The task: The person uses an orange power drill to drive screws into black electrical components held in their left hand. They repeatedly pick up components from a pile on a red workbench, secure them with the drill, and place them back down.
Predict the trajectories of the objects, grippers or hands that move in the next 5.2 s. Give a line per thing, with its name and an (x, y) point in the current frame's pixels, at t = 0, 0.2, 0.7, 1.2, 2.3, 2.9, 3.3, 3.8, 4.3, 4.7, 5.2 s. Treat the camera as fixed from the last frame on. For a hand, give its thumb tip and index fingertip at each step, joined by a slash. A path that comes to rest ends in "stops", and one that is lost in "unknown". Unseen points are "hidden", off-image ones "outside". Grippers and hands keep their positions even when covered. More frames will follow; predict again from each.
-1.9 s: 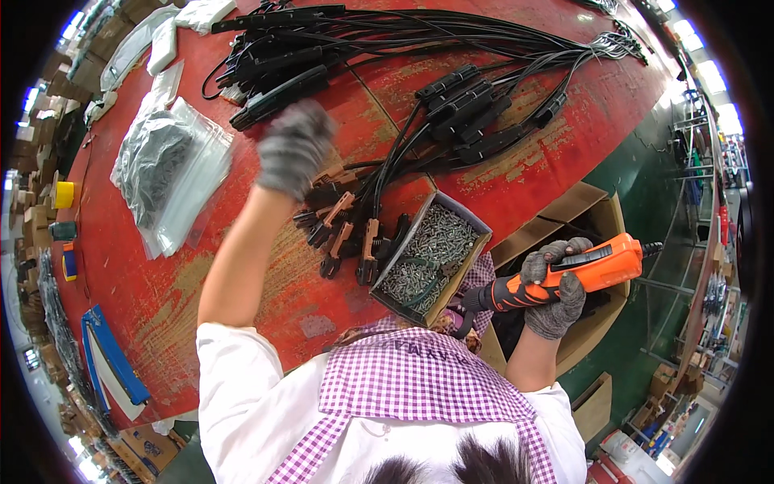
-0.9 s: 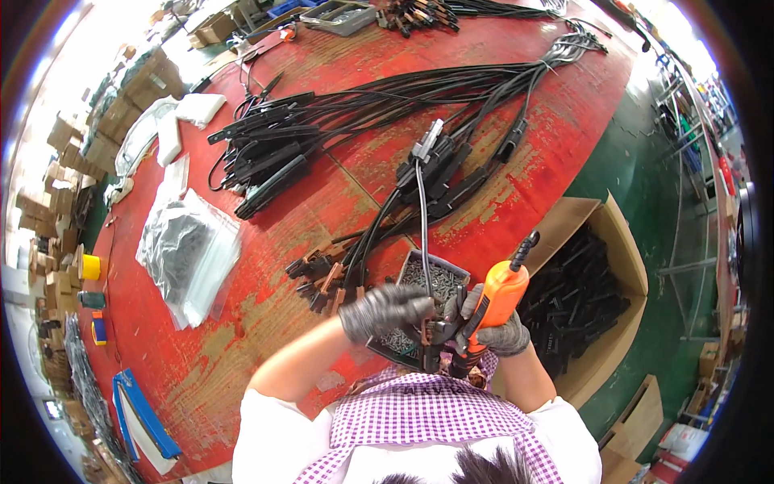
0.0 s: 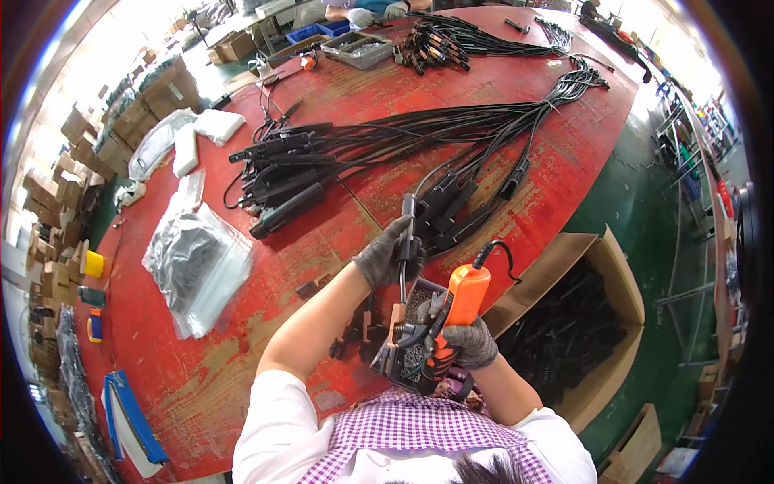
orange power drill: (457, 312) (464, 307) (449, 315) (508, 314) (484, 315) (447, 323) (427, 322) (422, 328) (515, 298) (554, 296) (512, 302)
black electrode holder with cable: (397, 333) (402, 322) (398, 300) (362, 311) (382, 320) (386, 318) (388, 316) (390, 317) (341, 265) (292, 240) (297, 239)
left hand: (411, 223)/(420, 239) (421, 253)/(422, 269) (410, 290)/(423, 294) (349, 312)/(386, 314) (363, 324)/(386, 329) (370, 325)/(386, 330) (376, 326)/(387, 330) (378, 325)/(387, 331) (346, 291)/(334, 269) (341, 244)/(330, 235) (370, 318)/(351, 294)
right hand: (447, 333)/(436, 311) (454, 321)/(443, 303) (441, 318)/(433, 309) (514, 308)/(520, 279) (488, 308)/(504, 281) (468, 321)/(474, 283) (429, 331)/(442, 294) (408, 345)/(419, 310) (528, 292)/(526, 267) (575, 283)/(572, 268) (525, 289)/(520, 270)

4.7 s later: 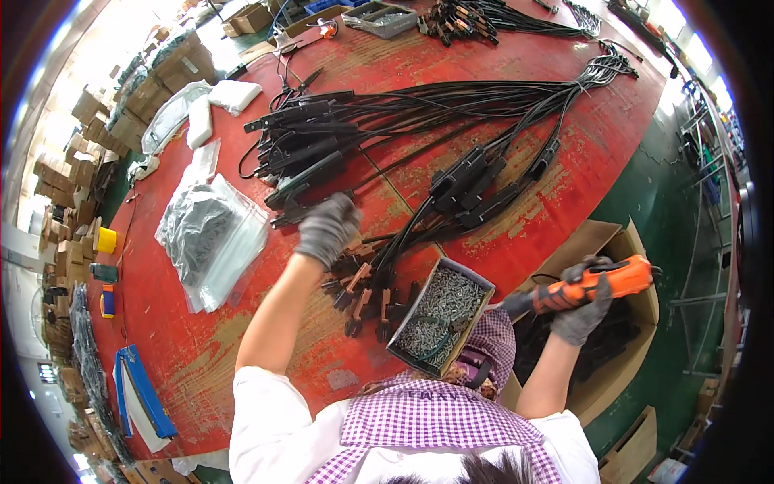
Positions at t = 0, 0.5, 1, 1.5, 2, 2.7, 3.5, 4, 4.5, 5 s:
orange power drill: (580, 289) (539, 292) (530, 296) (484, 317) (490, 323) (451, 315) (526, 297) (540, 294) (529, 286) (534, 297)
black electrode holder with cable: hidden (384, 303) (383, 309) (427, 323) (452, 330) (426, 302) (372, 277) (397, 291) (405, 303) (403, 304)
left hand: (360, 216)/(348, 207) (387, 296)/(368, 270) (391, 320)/(381, 285) (436, 347)/(443, 303) (439, 271)/(442, 261) (440, 218)/(445, 227) (357, 277)/(393, 277) (375, 302)/(407, 300) (386, 312)/(410, 318) (389, 313)/(409, 313)
right hand: (604, 279)/(601, 262) (553, 279)/(549, 258) (538, 288)/(532, 264) (475, 338)/(468, 313) (475, 347)/(468, 323) (444, 348)/(436, 315) (517, 298)/(513, 270) (530, 285)/(548, 268) (517, 276)/(537, 261) (543, 289)/(556, 264)

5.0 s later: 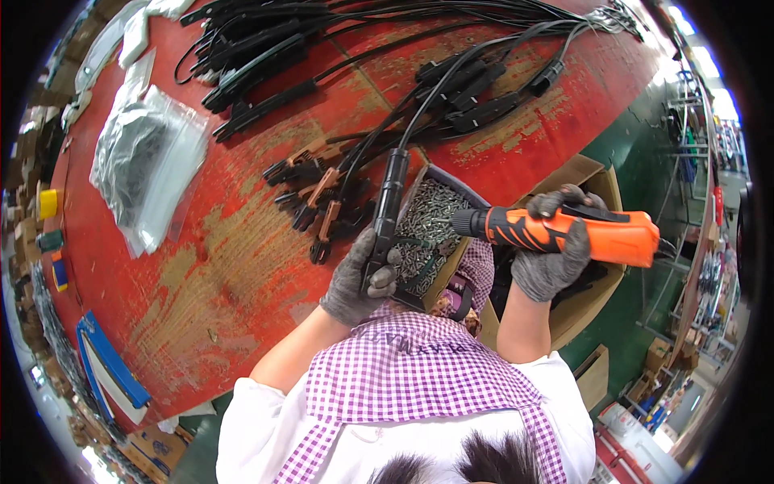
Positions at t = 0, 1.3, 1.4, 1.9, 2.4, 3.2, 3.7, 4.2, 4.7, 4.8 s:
orange power drill: (562, 232) (515, 254) (511, 254) (482, 255) (538, 240) (550, 245) (514, 242) (511, 274) (521, 253) (525, 244)
black electrode holder with cable: (327, 230) (327, 230) (327, 230) (327, 230) (327, 230) (328, 198) (338, 200) (445, 266) (433, 260) (435, 260)
left hand: (364, 232)/(389, 232) (378, 234)/(391, 226) (381, 234)/(391, 226) (386, 233)/(397, 227) (385, 236)/(386, 224) (347, 219)/(336, 189) (373, 183)/(379, 179) (448, 200)/(447, 195) (446, 84)/(429, 74) (435, 67)/(431, 76)
right hand: (578, 226)/(590, 198) (538, 269)/(548, 214) (529, 271)/(542, 211) (456, 288)/(483, 221) (528, 258)/(539, 202) (558, 239)/(561, 210) (495, 267)/(489, 223) (485, 304)/(479, 266) (500, 286)/(486, 243) (504, 279)/(484, 235)

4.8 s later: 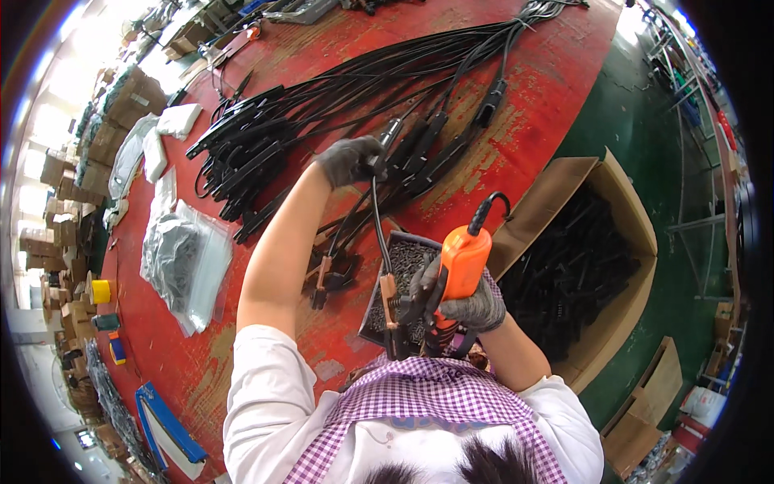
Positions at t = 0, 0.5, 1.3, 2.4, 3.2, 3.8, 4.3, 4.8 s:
orange power drill: (460, 278) (408, 228) (477, 251) (477, 261) (435, 289) (419, 288) (407, 272) (388, 306)
black electrode holder with cable: (391, 309) (362, 243) (333, 267) (373, 278) (374, 281) (378, 278) stops
left hand: (374, 147)/(376, 154) (373, 179)/(381, 199) (326, 273)/(350, 260) (358, 292)/(378, 289) (357, 289)/(377, 292) (362, 290)/(378, 293) (369, 288)/(381, 288) (368, 288)/(381, 287)
right hand: (440, 313)/(422, 280) (402, 234)/(391, 220) (496, 242)/(484, 216) (461, 260)/(483, 228) (473, 298)/(465, 243) (434, 290)/(445, 239) (414, 267)/(413, 222) (391, 334)/(397, 287)

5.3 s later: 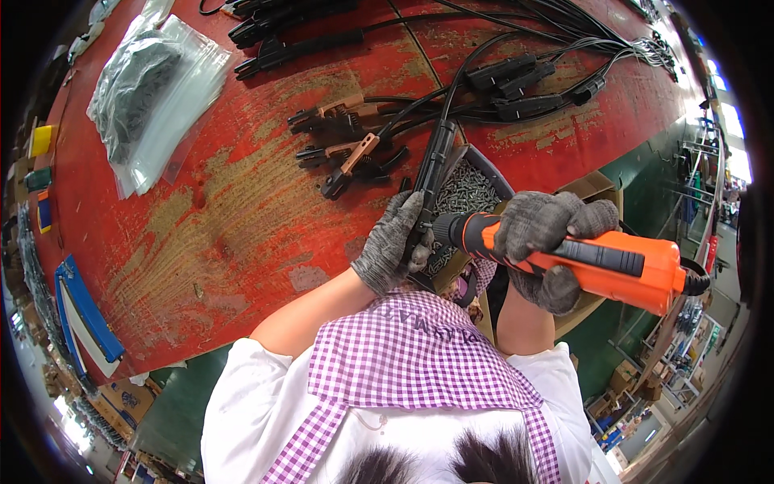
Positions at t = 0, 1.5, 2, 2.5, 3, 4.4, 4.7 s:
orange power drill: (566, 253) (547, 258) (550, 262) (530, 220) (589, 263) (585, 258) (581, 253)
black electrode holder with cable: (428, 190) (304, 56) stops
black electrode holder with cable: (353, 162) (448, 194) (470, 239) (482, 184) (405, 147) (428, 187) (431, 186)
left hand: (414, 197)/(424, 206) (448, 241)/(461, 176) (531, 92)/(502, 78) (478, 166)/(491, 178) (379, 149)/(420, 156) (402, 188)/(427, 201) (403, 188)/(427, 205)
right hand: (552, 291)/(581, 236) (531, 287)/(523, 237) (527, 295)/(524, 252) (521, 240)/(504, 205) (600, 266)/(606, 233) (611, 265)/(624, 233) (624, 271)/(633, 227)

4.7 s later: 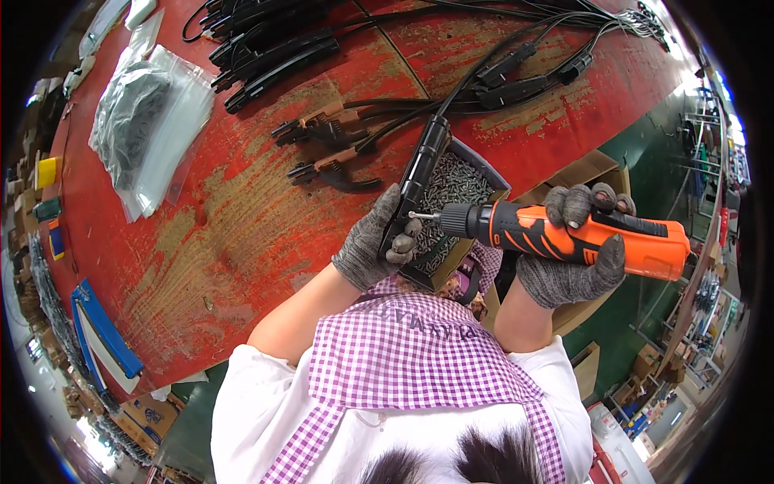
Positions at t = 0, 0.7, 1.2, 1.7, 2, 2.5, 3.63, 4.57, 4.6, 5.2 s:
orange power drill: (568, 236) (558, 223) (552, 217) (546, 246) (558, 224) (592, 246) (554, 229) (540, 234) (542, 233) (494, 187)
black electrode holder with cable: (415, 184) (416, 184) (419, 186) (417, 186) (419, 183) (275, 17) hidden hidden hidden hidden
black electrode holder with cable: (324, 166) (324, 166) (324, 166) (324, 166) (324, 166) (324, 166) (404, 182) (448, 221) (447, 222) (427, 169)
left hand: (389, 189)/(414, 204) (399, 195)/(411, 197) (407, 199)/(415, 198) (405, 196)/(413, 197) (406, 194)/(418, 200) (262, 51)/(263, 17) (416, 153)/(421, 166) (497, 74)/(481, 73) (491, 80)/(477, 79) (437, 136)/(463, 166)
right hand: (618, 251)/(624, 202) (590, 232)/(599, 185) (535, 247)/(550, 165) (513, 274)/(539, 207) (539, 238)/(559, 180) (602, 252)/(614, 212) (534, 245)/(531, 204) (519, 269)/(506, 225) (522, 264)/(509, 220) (493, 184)/(472, 168)

